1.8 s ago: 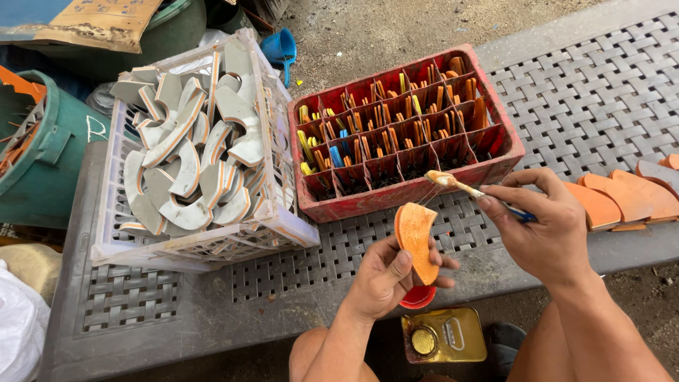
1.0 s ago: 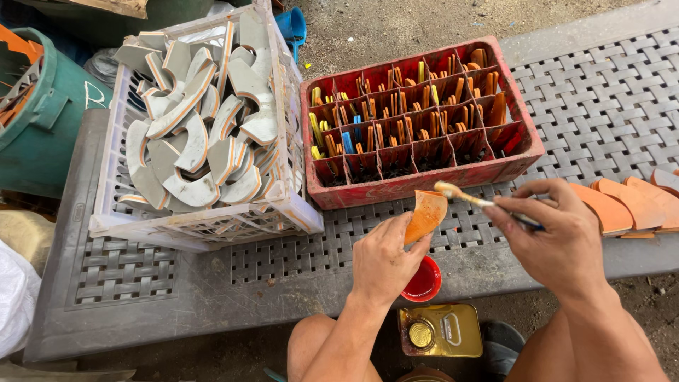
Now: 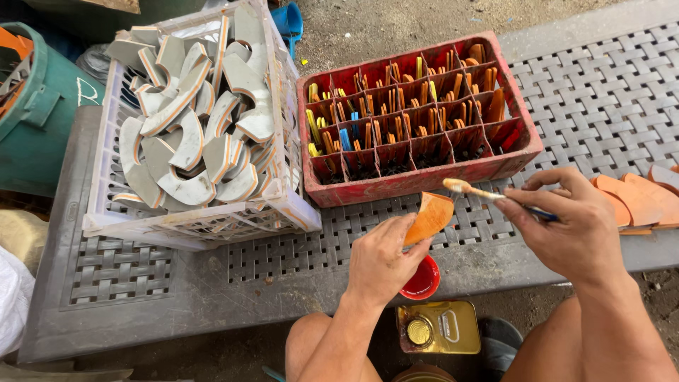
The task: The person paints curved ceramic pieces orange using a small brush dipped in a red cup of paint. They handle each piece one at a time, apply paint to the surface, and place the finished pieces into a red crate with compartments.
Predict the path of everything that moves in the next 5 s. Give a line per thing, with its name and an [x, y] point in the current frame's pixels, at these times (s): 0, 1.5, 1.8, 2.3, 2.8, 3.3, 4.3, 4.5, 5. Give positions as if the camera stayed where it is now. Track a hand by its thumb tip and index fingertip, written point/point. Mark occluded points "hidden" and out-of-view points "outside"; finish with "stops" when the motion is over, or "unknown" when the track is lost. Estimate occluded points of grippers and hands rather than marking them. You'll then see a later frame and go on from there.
blue and white toothbrush: [496, 198] [492, 187] [516, 166] [497, 221] [509, 220] [496, 207] [504, 74] [492, 84] [482, 85]
curved orange piece: [430, 216] [424, 227] [419, 224] [401, 212] [397, 212] [388, 208] [486, 110] [483, 114] [484, 117]
left hand: [429, 240]/[413, 216] [411, 241]/[441, 235] [409, 239]/[438, 231] [400, 231]/[416, 207] [404, 228]/[413, 207] [394, 213]/[406, 187] [433, 210]/[449, 209] [435, 211]/[449, 211] [436, 214]/[448, 215]
right hand: [504, 207]/[511, 191] [496, 197]/[502, 182] [510, 184]/[527, 171] [427, 251]/[438, 223] [435, 231]/[434, 213] [428, 219]/[428, 204] [498, 100]/[496, 92] [494, 109]/[490, 103] [498, 106]/[496, 106]

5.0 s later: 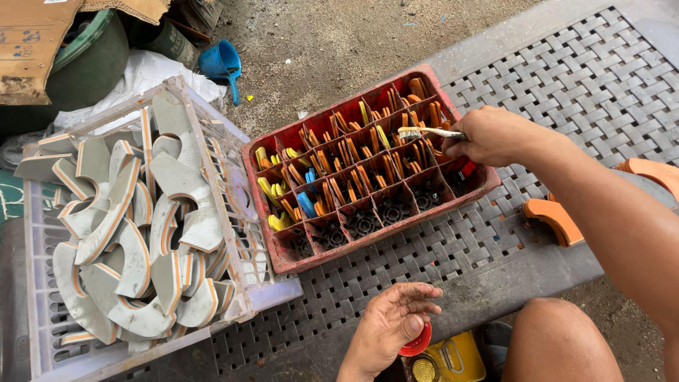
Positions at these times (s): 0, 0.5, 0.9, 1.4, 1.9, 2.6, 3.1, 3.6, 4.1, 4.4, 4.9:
blue and white toothbrush: [435, 132] [431, 133] [557, 177] [534, 211] [517, 253] [457, 251] [430, 267] [438, 283] [435, 342] [414, 351] [416, 374]
curved orange layered piece: [554, 218] [554, 218] [554, 218] [536, 203] [456, 273] [410, 259] [397, 266] [402, 296] [320, 289] [331, 285] [339, 283]
left hand: [418, 315]/[429, 292] [419, 317]/[429, 293] [417, 324]/[429, 295] [422, 330]/[426, 299] [411, 312]/[423, 295] [389, 302]/[385, 295] [393, 313]/[384, 304] [405, 375]/[393, 348] [326, 342]/[316, 334] [330, 342]/[321, 333] [337, 340]/[328, 331]
right hand: [455, 153]/[453, 151] [457, 150]/[445, 140] [541, 206]/[551, 184] [549, 224]/[545, 209] [465, 285]/[467, 260] [417, 272]/[419, 261] [403, 294]/[405, 257] [413, 319]/[401, 283] [453, 358]/[446, 339] [430, 364]/[424, 349] outside/[430, 375]

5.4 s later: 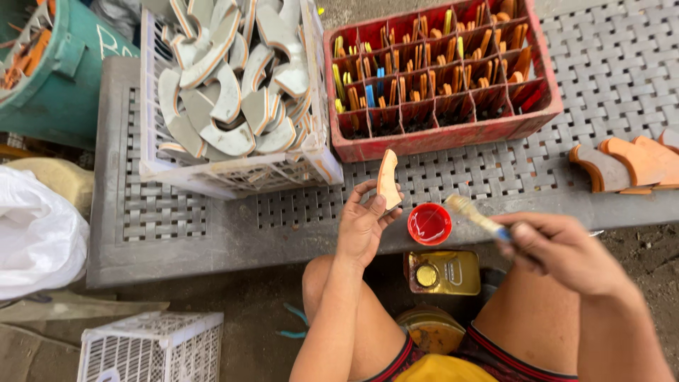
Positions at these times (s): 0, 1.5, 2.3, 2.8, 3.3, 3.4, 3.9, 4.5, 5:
blue and white toothbrush: [484, 222] [487, 112] [467, 138] [470, 141] [444, 178] [445, 176] [473, 161] [471, 158] [481, 151]
curved orange layered piece: [388, 180] [420, 139] [417, 144] [423, 150] [430, 177] [429, 175] [416, 163] [435, 176] [427, 171]
left hand: [381, 197]/[379, 183] [420, 169]/[417, 141] [420, 173]/[395, 124] [420, 178]/[406, 129] [420, 195]/[431, 141] [423, 190]/[423, 131] [417, 175]/[430, 154] [421, 184]/[448, 184] [416, 182]/[441, 179]
right hand: [513, 231]/[489, 222] [488, 120]/[493, 104] [470, 147]/[470, 135] [475, 150]/[477, 135] [454, 186]/[445, 161] [450, 183]/[446, 163] [431, 187]/[452, 176] [481, 167]/[481, 154] [482, 159]/[481, 143]

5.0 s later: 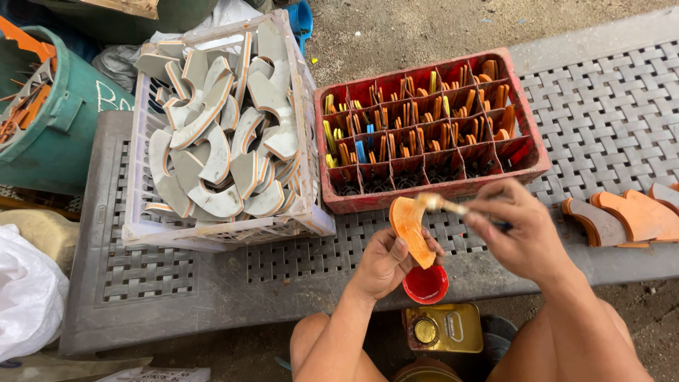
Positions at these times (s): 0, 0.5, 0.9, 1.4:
blue and white toothbrush: [463, 210] [469, 198] stops
curved orange layered piece: [411, 230] [412, 230] [414, 216] [413, 216]
left hand: [399, 242]/[425, 237] [400, 243]/[427, 237] [421, 233]/[402, 213] [418, 232]/[401, 213]
right hand: [463, 218]/[462, 202] [475, 211]/[475, 197] [476, 212]/[478, 195] [470, 214]/[475, 199]

